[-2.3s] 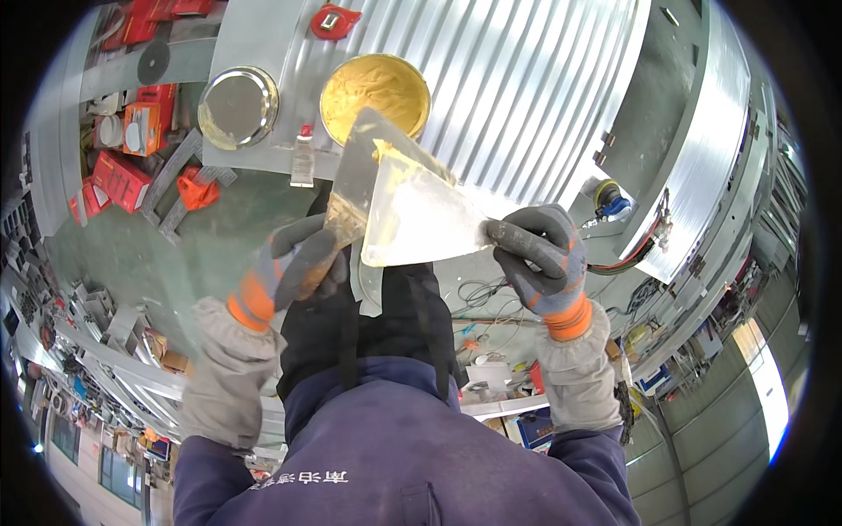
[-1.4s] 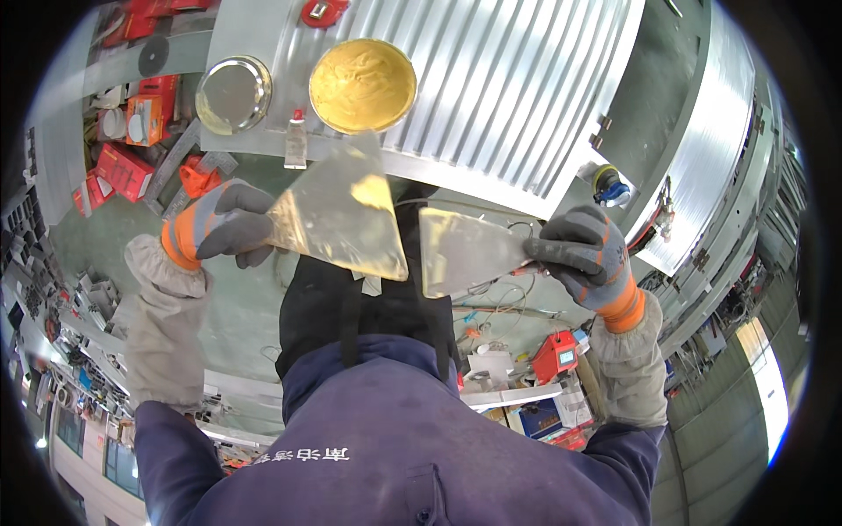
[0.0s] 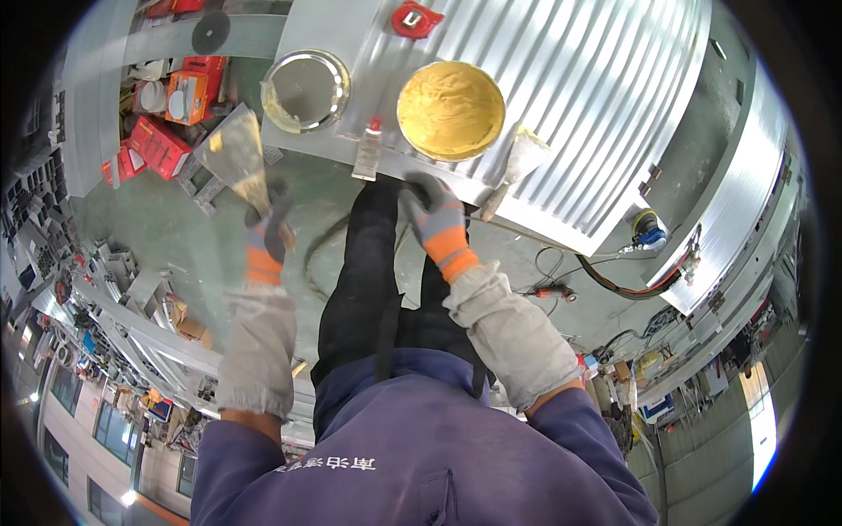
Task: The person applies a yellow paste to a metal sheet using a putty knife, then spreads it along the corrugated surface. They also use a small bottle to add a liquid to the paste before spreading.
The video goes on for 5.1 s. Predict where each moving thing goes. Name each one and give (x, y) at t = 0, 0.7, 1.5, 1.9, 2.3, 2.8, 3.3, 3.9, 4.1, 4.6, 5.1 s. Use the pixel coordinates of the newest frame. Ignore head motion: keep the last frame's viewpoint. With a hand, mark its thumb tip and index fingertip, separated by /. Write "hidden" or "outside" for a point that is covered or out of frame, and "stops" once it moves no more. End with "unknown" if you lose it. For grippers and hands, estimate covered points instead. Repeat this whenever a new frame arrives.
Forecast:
wide putty knife with wooden handle: (241, 160) (273, 75) (348, 67) (351, 71) (380, 77) (240, 118) (203, 187) (282, 134) (361, 161) (506, 242) (570, 298)
round metal lid: (305, 91) (388, 129) (458, 116) (445, 112) (452, 114) (330, 85) (235, 37) stops
can of yellow paste: (450, 110) (450, 110) (450, 110) (446, 114) (451, 116) (328, 88) (236, 39) stops
small tube with red cap: (368, 151) (368, 151) (368, 151) (368, 151) (368, 151) (368, 151) (368, 151) (372, 152) (379, 251) (513, 347) (542, 360)
left hand: (279, 198)/(279, 191) (298, 161)/(303, 137) (370, 118)/(355, 114) (383, 133)/(355, 125) (415, 119)/(374, 113) (283, 169)/(292, 172) (245, 209)/(246, 213) (304, 185)/(302, 183) (361, 228)/(357, 216) (489, 302)/(475, 299) (534, 344)/(529, 327)
right hand: (403, 194)/(408, 177) (450, 138)/(458, 144) (488, 121)/(514, 108) (482, 112)/(489, 98) (498, 107)/(502, 108) (413, 77)/(418, 62) (295, 26)/(304, 14) (363, 163)/(387, 149) (364, 262)/(366, 256) (488, 348)/(476, 339) (510, 353)/(520, 336)

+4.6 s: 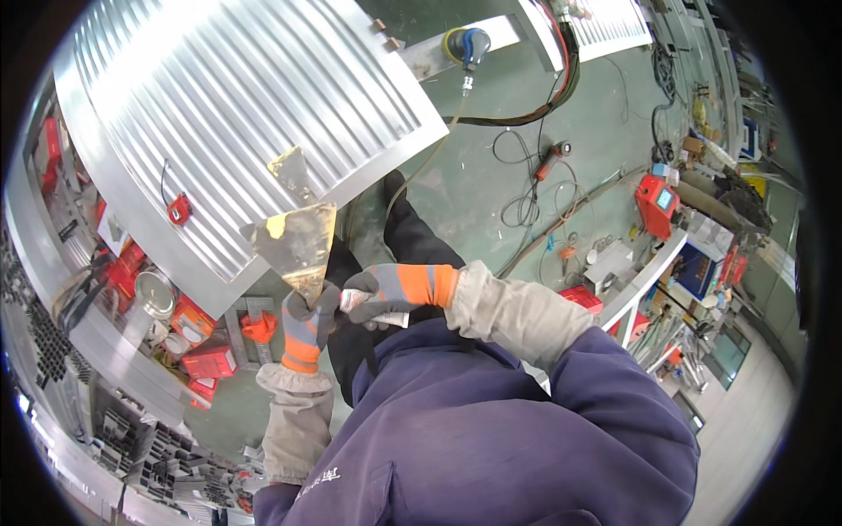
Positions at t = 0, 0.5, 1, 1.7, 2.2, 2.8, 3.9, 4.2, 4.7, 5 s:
wide putty knife with wooden handle: (297, 250) (378, 219) (276, 260) (295, 261) (314, 260) (298, 232) (321, 315) (334, 316) (340, 316) (331, 314)
small tube with red cap: (363, 305) (418, 285) (334, 346) (326, 363) (337, 348) (349, 339) (382, 451) (389, 461) (395, 444) (400, 465)
left hand: (333, 289)/(333, 294) (393, 281)/(387, 270) (316, 333)/(304, 316) (312, 329)/(307, 312) (326, 337)/(323, 305) (312, 303)/(310, 280) (322, 395)/(318, 359) (328, 392)/(319, 364) (334, 391)/(323, 365) (334, 394)/(323, 360)
right hand: (354, 321)/(358, 319) (410, 298)/(406, 278) (338, 342)/(338, 317) (331, 354)/(337, 330) (341, 343)/(342, 312) (364, 329)/(359, 299) (387, 398)/(389, 341) (401, 400)/(395, 353) (408, 383)/(400, 344) (404, 404)/(404, 334)

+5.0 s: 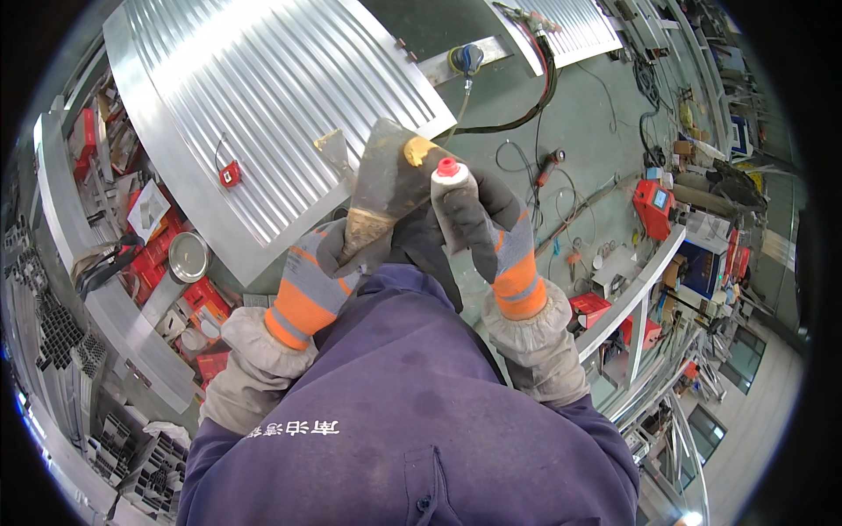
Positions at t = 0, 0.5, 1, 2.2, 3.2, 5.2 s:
wide putty knife with wooden handle: (385, 179) (354, 160) (328, 154) (317, 153) (343, 158) (365, 168)
small tube with red cap: (453, 200) (462, 203) (466, 174) (465, 167) (432, 186) (414, 192)
left hand: (380, 256)/(372, 231) (362, 238)/(354, 226) (341, 218)/(336, 224) (331, 219)/(323, 221) (349, 231)/(343, 219) (366, 243)/(354, 224)
right hand: (447, 200)/(441, 170) (437, 238)/(442, 175) (459, 206)/(439, 183) (461, 199)/(444, 199) (421, 193)/(401, 183) (408, 197)/(401, 207)

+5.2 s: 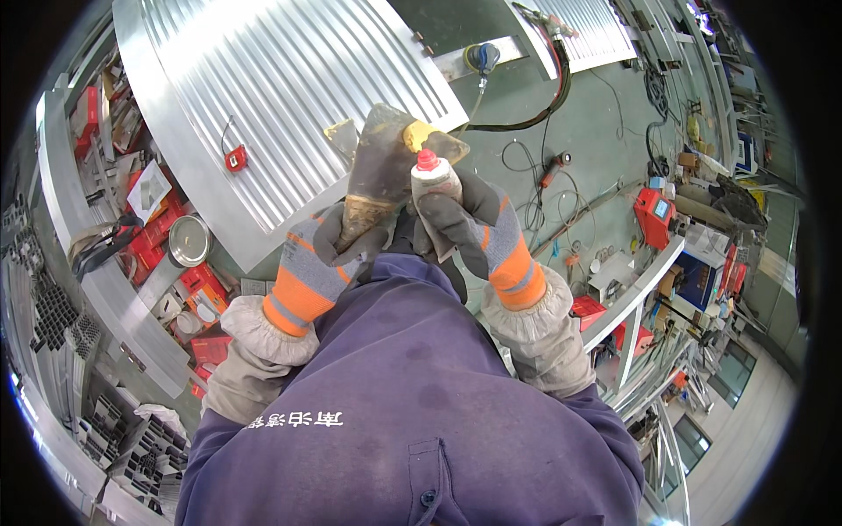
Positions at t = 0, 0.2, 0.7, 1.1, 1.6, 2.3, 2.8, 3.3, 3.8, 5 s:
wide putty knife with wooden handle: (384, 163) (383, 162) (384, 166) (383, 168) (382, 166) (372, 108) (383, 125) (375, 126) (375, 132) (357, 111)
small tube with red cap: (435, 192) (436, 193) (434, 194) (430, 196) (419, 212) (417, 241) (417, 243) (401, 235) (396, 240) (430, 192)
left hand: (381, 239)/(369, 218) (380, 240)/(370, 219) (380, 242)/(369, 220) (382, 244)/(370, 225) (383, 244)/(373, 225) (378, 212)/(382, 208) (389, 223)/(384, 211) (374, 222)/(373, 210) (373, 229)/(375, 215) (400, 180)/(398, 180)
right hand: (431, 197)/(421, 206) (430, 198)/(420, 206) (425, 204)/(417, 211) (420, 204)/(414, 215) (411, 224)/(399, 222) (401, 274)/(404, 234) (398, 263)/(418, 223) (406, 246)/(411, 239) (401, 258)/(399, 234) (450, 200)/(434, 160)

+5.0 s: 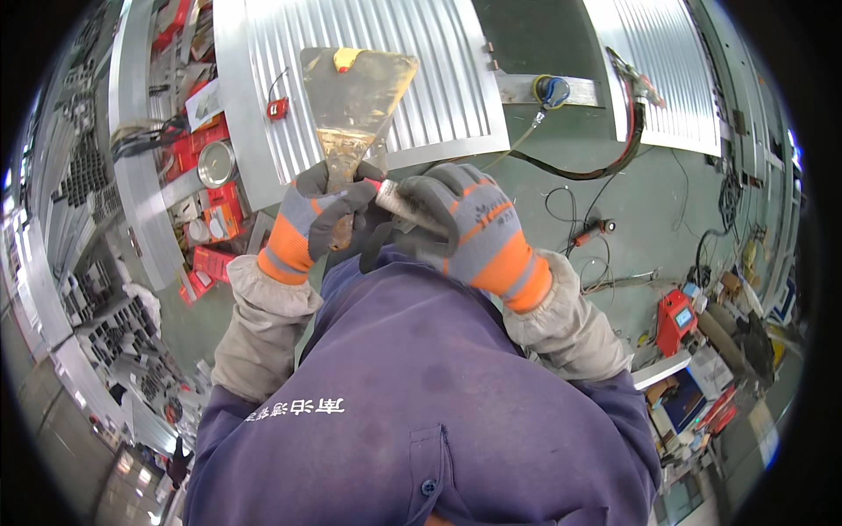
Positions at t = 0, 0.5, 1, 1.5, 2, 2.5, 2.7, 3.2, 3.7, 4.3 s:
wide putty knife with wooden handle: (351, 105) (269, 139) (225, 180) (221, 222) (258, 181) (366, 115) (415, 124) (406, 136) (392, 155) (399, 156)
smaller steel putty knife: (379, 124) (379, 124) (379, 124) (379, 124) (395, 124) (463, 114) (543, 154) (548, 165) (575, 182) (555, 198)
small tube with red cap: (404, 205) (264, 192) (214, 213) (251, 178) (259, 178) (267, 177) stops
left hand: (365, 185)/(372, 183) (293, 194)/(305, 195) (240, 218)/(248, 219) (231, 249)/(237, 246) (255, 218)/(264, 218) (352, 174)/(365, 180) (385, 191)/(385, 206) (336, 208)/(344, 216) (308, 211)/(315, 227) (329, 223)/(338, 234)
right hand: (412, 222)/(414, 176) (341, 208)/(333, 183) (259, 245)/(262, 213) (274, 195)/(274, 183) (405, 167)/(426, 151) (477, 206)/(480, 180) (548, 233)/(547, 203) (578, 260)/(576, 224) (597, 293)/(600, 246) (586, 320)/(597, 273)

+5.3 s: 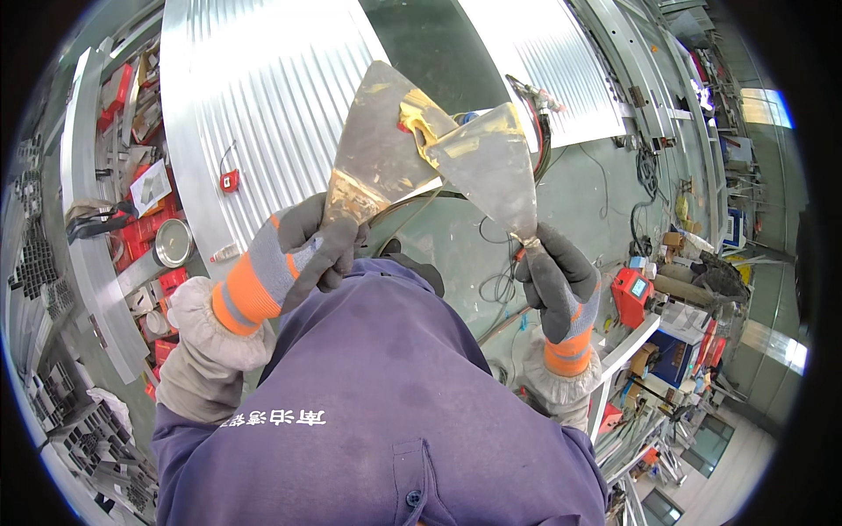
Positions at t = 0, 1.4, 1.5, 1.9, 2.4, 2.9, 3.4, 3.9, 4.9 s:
wide putty knife with wooden handle: (382, 147) (347, 115) (345, 117) (371, 153) (376, 172) (373, 149) (358, 179) (334, 145) (340, 56)
smaller steel putty knife: (493, 167) (475, 148) (474, 148) (498, 147) (519, 143) (546, 134) (460, 211) (536, 170) (418, 136)
left hand: (351, 218)/(349, 241) (328, 199)/(337, 208) (326, 202)/(334, 209) (329, 222)/(333, 234) (300, 226)/(280, 227) (305, 212)/(294, 219) (296, 233)/(284, 258) (285, 212)/(283, 235) (347, 172)/(351, 167)
right hand: (537, 251)/(529, 224) (525, 243)/(517, 211) (526, 243)/(519, 211) (564, 244)/(558, 210) (619, 231)/(608, 189) (612, 245)/(605, 212) (554, 253)/(541, 238) (594, 241)/(591, 218) (448, 252)/(432, 217)

